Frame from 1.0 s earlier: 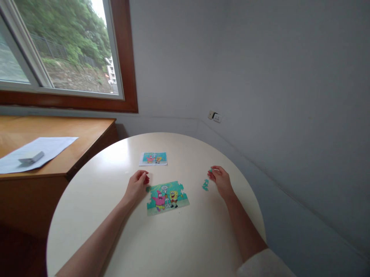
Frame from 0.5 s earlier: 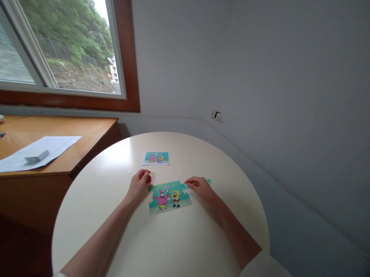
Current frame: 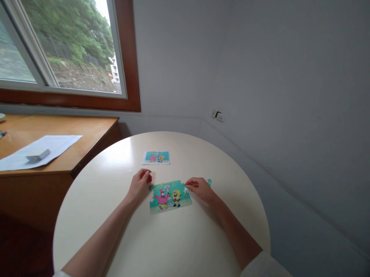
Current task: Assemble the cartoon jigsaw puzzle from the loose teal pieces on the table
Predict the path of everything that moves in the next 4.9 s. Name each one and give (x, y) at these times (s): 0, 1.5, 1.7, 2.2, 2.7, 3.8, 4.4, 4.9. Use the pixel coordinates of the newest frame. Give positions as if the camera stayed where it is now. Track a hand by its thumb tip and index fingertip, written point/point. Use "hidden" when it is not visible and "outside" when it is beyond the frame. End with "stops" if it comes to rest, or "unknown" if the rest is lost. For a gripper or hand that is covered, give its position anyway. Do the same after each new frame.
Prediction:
teal jigsaw corner piece: (209, 181) (209, 181) (209, 181) (210, 180) (210, 181) (183, 182) stops
right hand: (185, 186)/(184, 187) (186, 190)/(183, 190) (188, 183)/(187, 184) (209, 179)/(211, 179) (209, 181)/(210, 181) (183, 180)/(182, 180) stops

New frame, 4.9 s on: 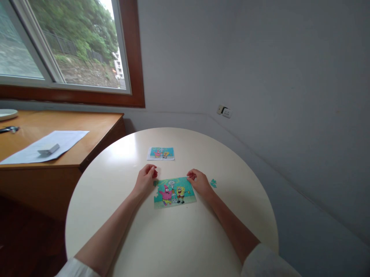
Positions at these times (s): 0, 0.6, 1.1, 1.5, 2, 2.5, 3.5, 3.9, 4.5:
teal jigsaw piece: (213, 182) (213, 182) (213, 182) (213, 182) (213, 182) (213, 181) (187, 178) (179, 180) (160, 182)
left hand: (156, 167)/(156, 169) (156, 166)/(156, 169) (157, 166)/(156, 169) (156, 166)/(156, 169) (156, 166)/(156, 169) (155, 166)/(155, 169) (171, 181)/(173, 174) (176, 188)/(180, 180) (163, 181)/(166, 182)
right hand: (189, 179)/(187, 177) (190, 179)/(185, 179) (193, 178)/(185, 178) (194, 177)/(187, 177) (216, 181)/(218, 183) (214, 182)/(215, 182) (184, 179)/(186, 178) (179, 182)/(180, 181) (182, 183)/(179, 183)

